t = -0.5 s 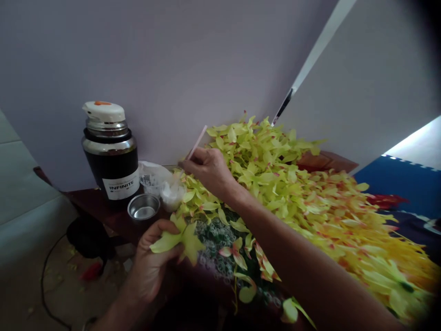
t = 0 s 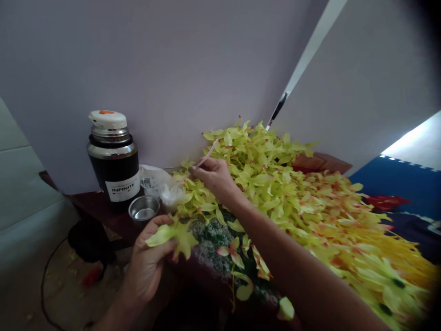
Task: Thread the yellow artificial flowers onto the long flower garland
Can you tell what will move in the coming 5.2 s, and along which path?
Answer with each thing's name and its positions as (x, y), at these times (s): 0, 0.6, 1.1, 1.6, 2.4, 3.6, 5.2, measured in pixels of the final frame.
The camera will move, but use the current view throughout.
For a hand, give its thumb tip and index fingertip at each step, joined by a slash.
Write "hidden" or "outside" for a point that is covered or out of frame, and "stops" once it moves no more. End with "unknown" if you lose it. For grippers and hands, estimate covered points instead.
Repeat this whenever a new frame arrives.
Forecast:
long pink stick: (204, 159) (246, 182) (256, 233) (258, 238) (263, 248) (301, 278) (182, 158)
yellow artificial flower: (176, 234) (177, 234) (193, 245) (196, 249) (204, 268) (193, 245) (174, 268)
left hand: (181, 237)/(171, 224) (182, 237)/(172, 222) (198, 249)/(189, 230) (201, 254)/(192, 234) (207, 275)/(204, 249) (202, 254)/(189, 233) (179, 274)/(173, 247)
right hand: (190, 169)/(192, 174) (251, 178)/(254, 184) (262, 233)/(260, 235) (262, 238)/(259, 239) (270, 246)/(269, 249) (284, 276)/(282, 270) (176, 174)/(178, 179)

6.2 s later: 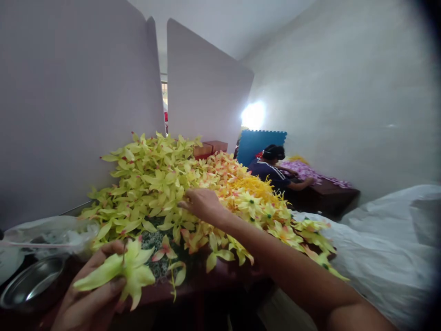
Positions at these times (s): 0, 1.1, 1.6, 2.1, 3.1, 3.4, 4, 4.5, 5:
yellow artificial flower: (125, 268) (179, 252) (186, 266) (188, 275) (182, 269) (179, 268) stops
yellow petal layer: (183, 203) (195, 225) (194, 251) (202, 243) (191, 261) (188, 261) (184, 267) (182, 268) hidden
left hand: (132, 278)/(123, 248) (188, 257)/(172, 239) (193, 269)/(183, 243) (194, 278)/(185, 250) (192, 271)/(178, 250) (190, 270)/(175, 248) (190, 270)/(171, 242) (186, 274)/(176, 245) (187, 274)/(173, 237)
right hand: (181, 203)/(189, 203) (203, 233)/(197, 229) (201, 247)/(194, 246) (209, 248)/(202, 242) (200, 258)/(194, 254) (203, 263)/(194, 255) (197, 264)/(189, 260) (193, 266)/(185, 259) (197, 274)/(185, 264)

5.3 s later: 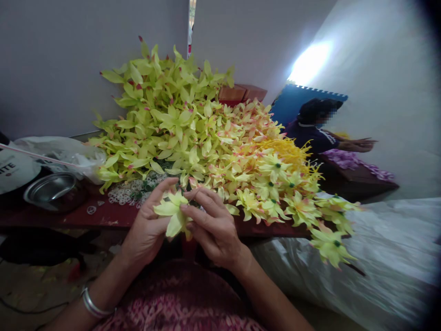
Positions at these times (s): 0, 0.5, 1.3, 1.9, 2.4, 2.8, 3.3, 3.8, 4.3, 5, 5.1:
yellow artificial flower: (175, 211) (176, 214) (172, 206) (163, 196) (149, 187) (147, 187) (148, 188) (150, 191) (155, 194) (159, 197) (158, 198)
small green plastic calyx: hidden hidden hidden hidden hidden hidden hidden hidden (188, 192) (180, 182) (177, 181)
pink-handled needle tool: hidden hidden hidden (165, 186) (149, 176) (147, 175) (149, 177) hidden hidden hidden hidden
left hand: (186, 217)/(177, 181) (189, 222)/(181, 184) (189, 215)/(176, 181) (169, 198)/(159, 170) (156, 190)/(146, 164) (153, 191)/(142, 165) (152, 193)/(143, 167) (154, 195)/(143, 168) (159, 198)/(149, 170) (165, 202)/(155, 175) (164, 202)/(155, 175)
right hand: (190, 223)/(179, 211) (190, 227)/(179, 219) (185, 227)/(174, 217) (220, 200)/(211, 199) (187, 210)/(190, 210) (210, 181)/(204, 186) (185, 216)/(187, 219) (177, 215)/(182, 219) (190, 191)/(191, 189) (182, 186)/(186, 178) (179, 188)/(182, 180)

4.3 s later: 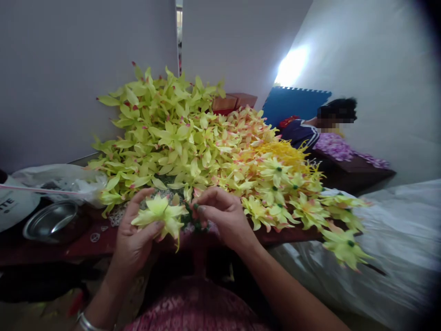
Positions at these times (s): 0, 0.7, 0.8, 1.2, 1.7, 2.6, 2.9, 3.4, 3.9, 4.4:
yellow artificial flower: (161, 215) (166, 218) (165, 219) (163, 219) (163, 219) (161, 221) (153, 218) (150, 216) (146, 212) (142, 209)
small green plastic calyx: (196, 211) (187, 202) (184, 201) (178, 206) (179, 206) (166, 217) hidden hidden hidden (152, 216)
left hand: (166, 220)/(153, 191) (173, 223)/(160, 194) (172, 223)/(160, 194) (172, 223)/(159, 194) (171, 224)/(159, 195) (167, 224)/(154, 194) (167, 224)/(151, 192) (158, 221)/(150, 191) (147, 217)/(147, 192) (138, 212)/(144, 191)
right hand: (197, 209)/(198, 206) (190, 206)/(192, 197) (187, 208)/(189, 199) (181, 211)/(181, 204) (182, 212)/(182, 204) (185, 224)/(173, 211) (169, 232)/(161, 216) (160, 233)/(155, 217) (157, 234)/(148, 219) (152, 233)/(144, 219)

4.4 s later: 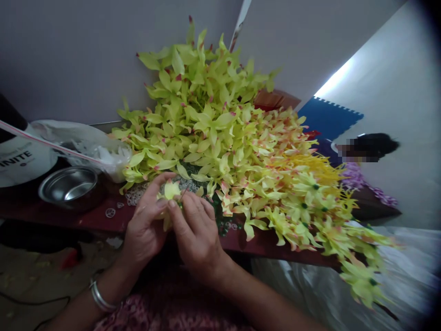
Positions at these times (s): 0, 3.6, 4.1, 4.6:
yellow artificial flower: (171, 195) hidden (429, 258) (294, 222)

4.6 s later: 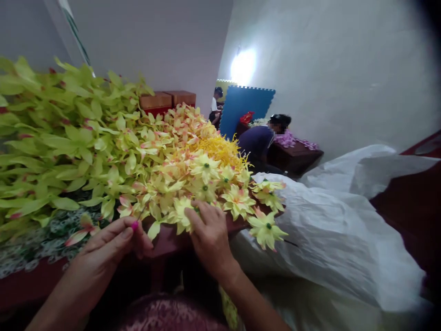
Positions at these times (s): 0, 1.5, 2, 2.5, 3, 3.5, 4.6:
pink-handled needle tool: (135, 224) hidden hidden (142, 118) hidden hidden hidden
right hand: (192, 223)/(184, 211) (248, 169)/(247, 157) (219, 151)/(220, 146) (205, 140)/(210, 143) (204, 139)/(207, 143) (202, 149)/(205, 150) (193, 154)/(193, 149)

